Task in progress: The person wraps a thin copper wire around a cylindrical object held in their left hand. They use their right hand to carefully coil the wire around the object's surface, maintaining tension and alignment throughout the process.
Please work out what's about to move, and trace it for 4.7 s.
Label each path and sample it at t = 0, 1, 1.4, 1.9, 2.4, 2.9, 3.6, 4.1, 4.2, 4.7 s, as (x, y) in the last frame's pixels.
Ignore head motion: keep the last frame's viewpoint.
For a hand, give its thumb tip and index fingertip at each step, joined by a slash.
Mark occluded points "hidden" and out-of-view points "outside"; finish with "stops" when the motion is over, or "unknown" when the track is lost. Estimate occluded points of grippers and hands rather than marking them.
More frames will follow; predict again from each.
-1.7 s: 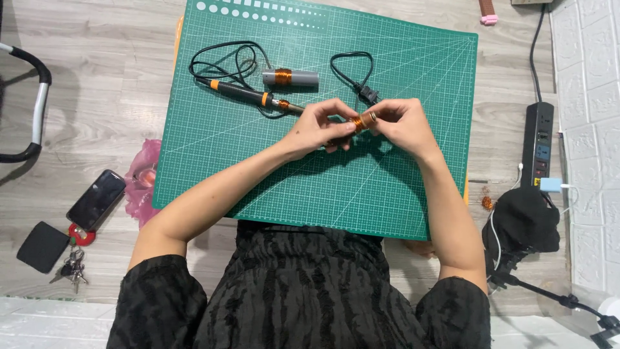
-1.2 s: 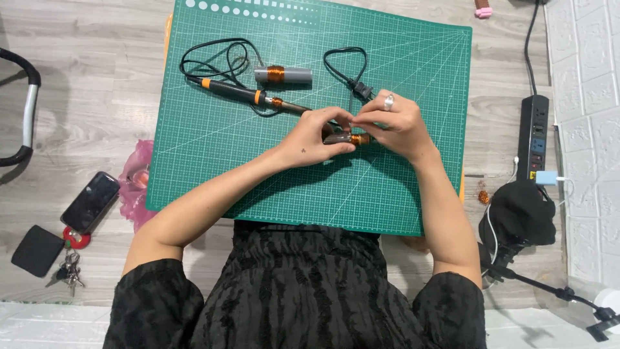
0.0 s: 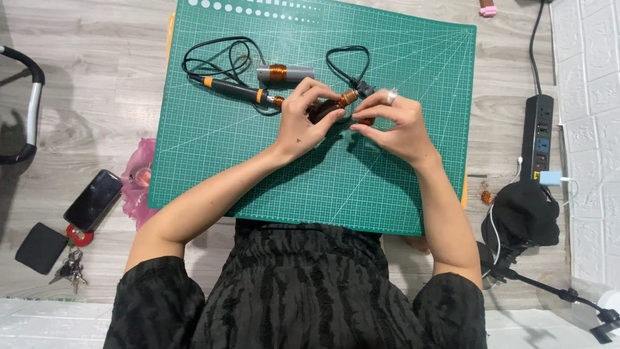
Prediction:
dark brown cylinder with copper coil: (333, 105) (333, 104) (329, 98) (344, 113) (348, 137) (333, 110) (328, 104) (335, 110) (339, 112) (350, 128)
small bundle of thin copper wire: (366, 120) (368, 118) (368, 117) (380, 116) (372, 121) (363, 126) hidden hidden hidden (385, 115)
left hand: (342, 106)/(340, 95) (339, 105)/(338, 94) (337, 98)/(335, 86) (349, 124)/(348, 100) (343, 147)/(348, 110) (339, 116)/(341, 101) (338, 106)/(331, 91) (345, 113)/(341, 96) (349, 119)/(346, 100) (355, 134)/(360, 121)
right hand: (354, 121)/(356, 118) (355, 119)/(363, 114) (357, 120)/(358, 112) (362, 121)/(360, 118) (360, 116)/(362, 114) (353, 130)/(348, 126) (356, 123)/(346, 117) (368, 120)/(355, 118) (371, 119)/(357, 113) (370, 116)/(370, 114)

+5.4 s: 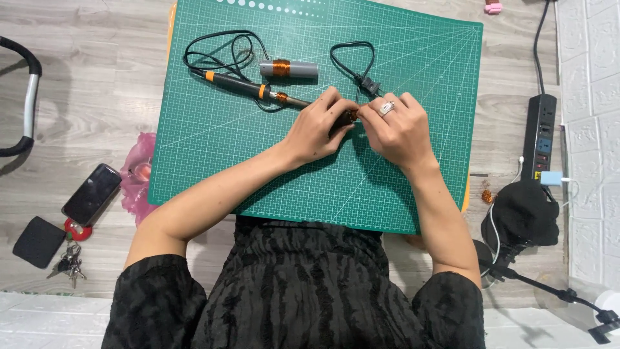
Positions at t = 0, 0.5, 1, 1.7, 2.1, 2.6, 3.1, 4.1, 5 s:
dark brown cylinder with copper coil: (344, 117) (335, 102) (344, 112) (347, 122) (339, 104) (340, 103) (354, 131) (351, 123) (346, 116)
left hand: (351, 124)/(357, 109) (345, 103)/(341, 90) (351, 114)/(355, 98) (357, 130)/(362, 107) (344, 106)/(346, 92) (343, 104)/(348, 89) (359, 139)/(366, 110) (355, 130)/(358, 108) (354, 125)/(363, 99)
right hand: (359, 105)/(363, 109) (363, 113)/(356, 115) (372, 103)/(368, 103) (360, 109)/(369, 111) (361, 112)/(359, 113) (368, 115)/(366, 118) (372, 105)/(376, 111) (370, 115)/(366, 111) (358, 117)/(365, 115)

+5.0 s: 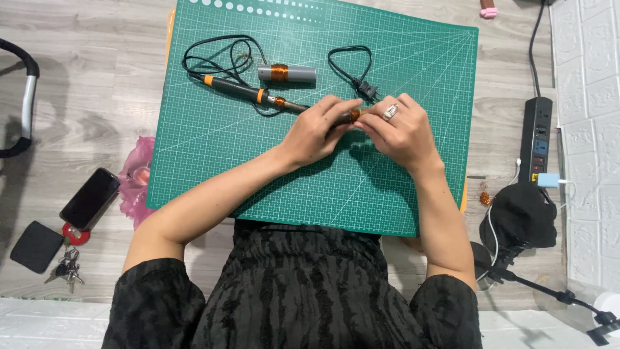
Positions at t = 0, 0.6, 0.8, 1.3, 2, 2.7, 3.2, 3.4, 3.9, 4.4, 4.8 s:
dark brown cylinder with copper coil: (345, 118) (347, 121) (353, 129) (351, 131) (344, 128) (339, 108) (347, 117) (354, 130) (355, 146) (350, 141) (332, 102)
small bundle of thin copper wire: (385, 116) (385, 117) (382, 119) (374, 123) (363, 128) (365, 125) (376, 115) (380, 111) hidden hidden hidden
left hand: (352, 126)/(361, 101) (352, 124)/(360, 113) (355, 133)/(366, 127) (355, 139)/(364, 119) (353, 133)/(358, 119) (344, 110)/(350, 107) (350, 117)/(357, 110) (355, 132)/(360, 122) (356, 160)/(364, 125) (361, 149)/(356, 132) (343, 104)/(335, 91)
right hand: (356, 118)/(364, 117) (372, 118)/(365, 120) (367, 112)/(364, 114) (365, 109)/(369, 110) (355, 126)/(360, 122) (354, 123)/(354, 118) (368, 116)/(366, 112) (368, 115)/(367, 109) (373, 104)/(371, 105) (355, 121)/(352, 127) (362, 110)/(358, 109)

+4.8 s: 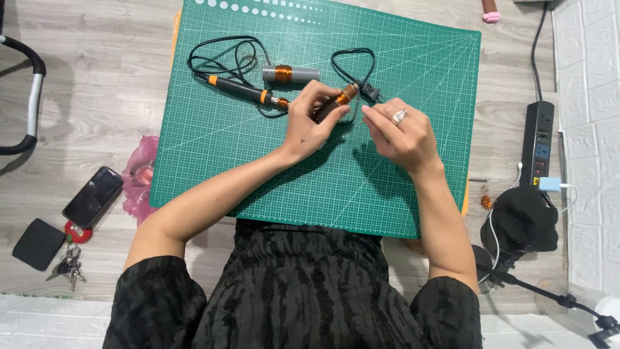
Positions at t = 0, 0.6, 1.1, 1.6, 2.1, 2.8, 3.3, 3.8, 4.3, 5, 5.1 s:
dark brown cylinder with copper coil: (335, 103) (345, 118) (355, 138) (347, 116) (338, 106) (355, 138) (352, 131) (333, 99) (325, 89) (336, 111) (341, 127)
left hand: (346, 105)/(339, 92) (356, 122)/(351, 108) (362, 149)/(363, 102) (356, 119)/(354, 106) (349, 108)/(346, 94) (360, 146)/(361, 113) (362, 137)/(367, 122) (345, 97)/(342, 82) (337, 89)/(334, 70) (336, 97)/(349, 86) (344, 114)/(357, 98)
right hand: (365, 111)/(361, 110) (375, 114)/(368, 110) (368, 111)/(368, 117) (364, 110)/(366, 117) (370, 119)/(366, 115) (376, 104)/(366, 108) (380, 109)/(374, 115) (391, 106)/(373, 109) (379, 107)/(363, 115) (375, 109)/(371, 114) (375, 108)/(372, 112)

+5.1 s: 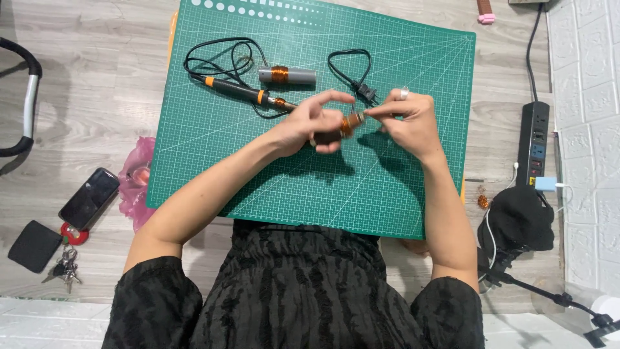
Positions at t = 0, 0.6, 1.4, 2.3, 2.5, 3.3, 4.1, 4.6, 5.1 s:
dark brown cylinder with copper coil: (338, 129) (326, 100) (344, 137) (347, 138) (341, 124) (328, 101) (333, 117) (350, 146) (334, 109)
left hand: (341, 116)/(353, 100) (336, 103)/(331, 90) (351, 146)/(354, 130) (351, 151)/(361, 110) (349, 133)/(354, 115) (331, 98)/(332, 88) (336, 111)/(340, 104) (359, 154)/(358, 137) (342, 111)/(340, 99)
right hand: (372, 110)/(369, 114) (357, 116)/(351, 121) (361, 114)/(364, 117) (360, 115)/(360, 118) (357, 117)/(360, 121) (354, 120)/(352, 118) (367, 113)/(362, 112) (364, 110)/(360, 113) (361, 114)/(362, 117)

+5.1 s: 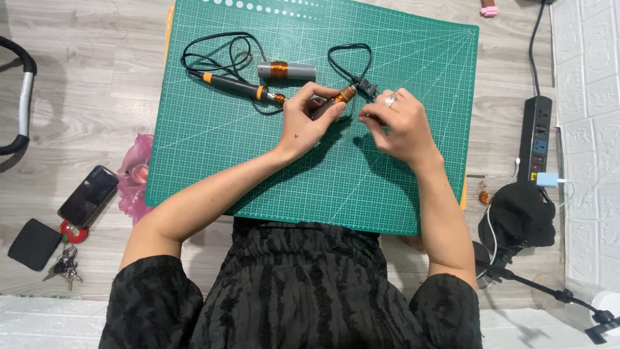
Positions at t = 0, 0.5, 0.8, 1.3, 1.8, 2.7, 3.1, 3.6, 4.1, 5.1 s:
dark brown cylinder with copper coil: (333, 104) (335, 109) (349, 129) (344, 122) (327, 96) (353, 134) (350, 132) (335, 106) (335, 105) (341, 115)
small bundle of thin copper wire: hidden hidden hidden hidden hidden hidden hidden hidden (371, 113) (382, 106)
left hand: (342, 106)/(339, 94) (338, 103)/(339, 96) (353, 127)/(356, 118) (358, 126)/(356, 112) (335, 95)/(336, 81) (353, 135)/(363, 107) (356, 136)/(363, 123) (337, 107)/(342, 95) (335, 106)/(340, 93) (343, 114)/(349, 102)
right hand: (361, 108)/(362, 112) (363, 121)/(363, 116) (370, 111)/(372, 104) (362, 110)/(359, 118) (361, 108)/(352, 110) (368, 103)/(369, 107) (359, 113)/(361, 116) (361, 116)/(355, 119) (360, 112)/(363, 104) (374, 97)/(375, 96)

